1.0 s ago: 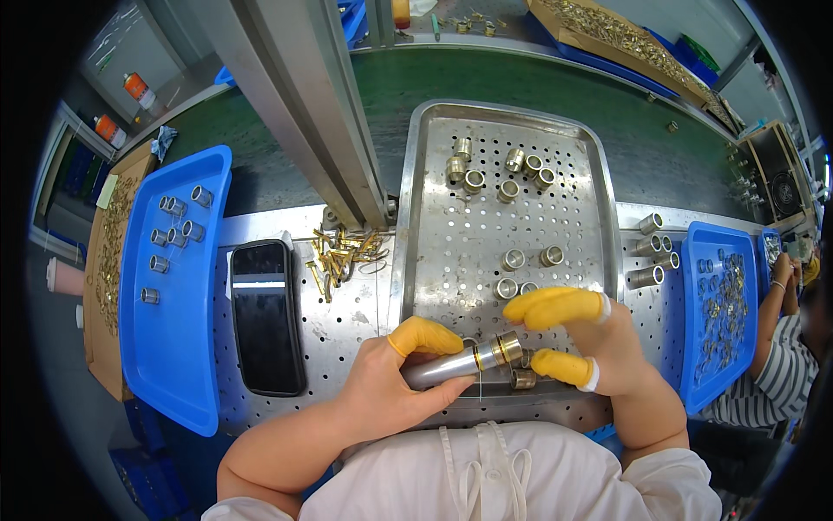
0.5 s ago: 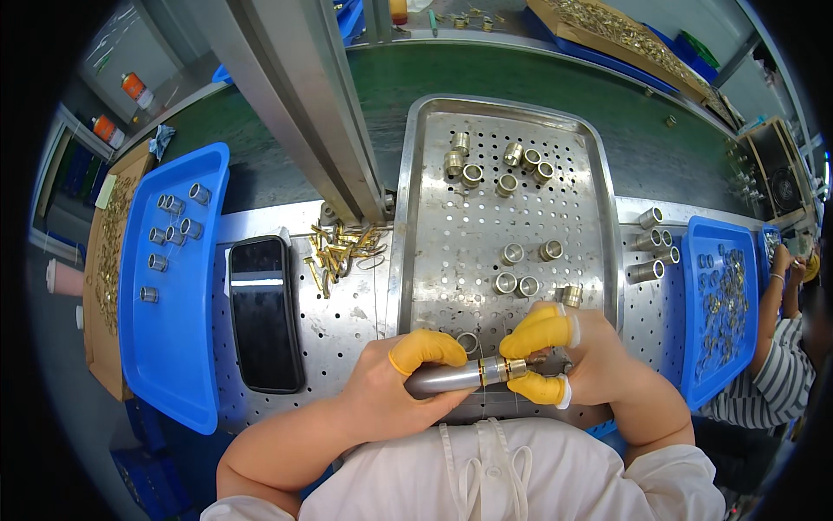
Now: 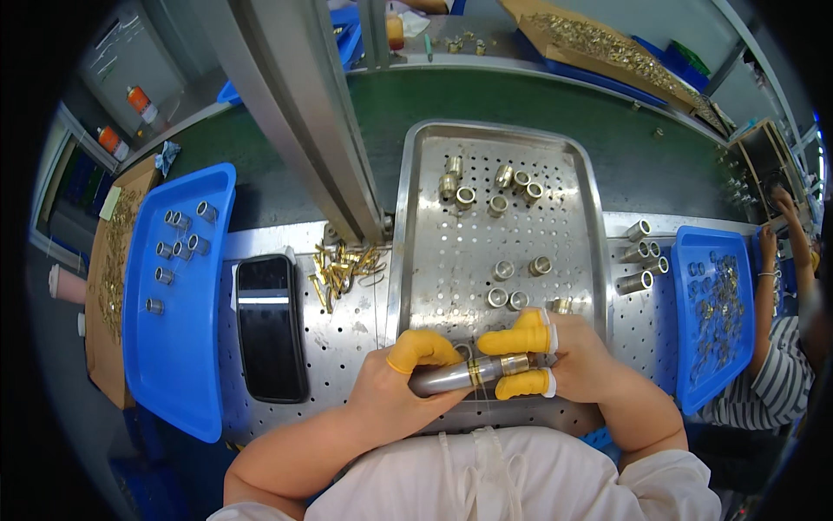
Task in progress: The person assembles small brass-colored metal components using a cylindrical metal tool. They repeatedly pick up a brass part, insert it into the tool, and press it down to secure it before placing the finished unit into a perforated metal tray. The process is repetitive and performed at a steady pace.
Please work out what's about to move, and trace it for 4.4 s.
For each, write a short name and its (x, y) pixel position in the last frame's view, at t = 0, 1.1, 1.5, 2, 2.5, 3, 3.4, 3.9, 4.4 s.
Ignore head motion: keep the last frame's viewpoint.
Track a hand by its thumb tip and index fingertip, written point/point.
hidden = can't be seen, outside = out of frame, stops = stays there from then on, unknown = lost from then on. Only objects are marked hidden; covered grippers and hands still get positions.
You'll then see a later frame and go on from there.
cylindrical metal tool: (456, 376) (439, 366) (437, 369) (435, 365) (438, 364) (459, 362) (474, 365) (446, 362) (446, 349)
short metal sleeve: (515, 363) hidden hidden hidden hidden hidden (429, 250) hidden hidden
curved brass clip: hidden hidden hidden hidden hidden hidden (376, 269) (352, 318) (352, 318)
left hand: (469, 383)/(443, 352) (444, 381)/(429, 348) (445, 383)/(430, 352) (446, 381)/(431, 345) (444, 379)/(430, 338) (466, 372)/(458, 330) (473, 379)/(470, 335) (455, 379)/(443, 332) (430, 378)/(418, 324)
right hand: (505, 389)/(490, 341) (635, 116)/(637, 105) (628, 113)/(629, 105) (626, 111)/(634, 109) (655, 114)/(651, 110) (606, 130)/(603, 126) (404, 275)/(391, 254) (640, 111)/(629, 112) (642, 138)/(641, 131)

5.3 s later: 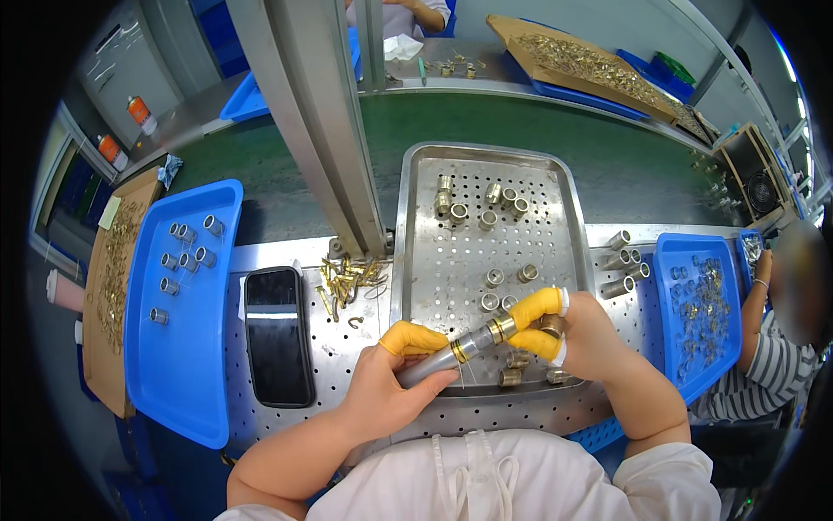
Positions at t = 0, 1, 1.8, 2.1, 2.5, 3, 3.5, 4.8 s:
cylindrical metal tool: (445, 358) (461, 373) (461, 372) (471, 371) (465, 384) (463, 377) (451, 355) (576, 61)
short metal sleeve: (502, 327) (505, 355) (508, 352) (509, 360) (511, 373) (520, 359) hidden hidden
short metal sleeve: (552, 324) (541, 335) (543, 324) (545, 337) (546, 353) (548, 348) (514, 304) hidden
left hand: (453, 373)/(438, 344) (462, 382)/(454, 358) (464, 383)/(455, 358) (462, 382)/(459, 359) (467, 395)/(459, 367) (473, 388)/(455, 360) (458, 369)/(441, 340) (579, 72)/(571, 58)
right hand: (512, 341)/(515, 327) (508, 361)/(504, 352) (519, 358)/(505, 324) (511, 368)/(511, 348) (510, 393)/(501, 360) (513, 387)/(496, 340) (529, 311)/(516, 286) (551, 317)/(546, 313)

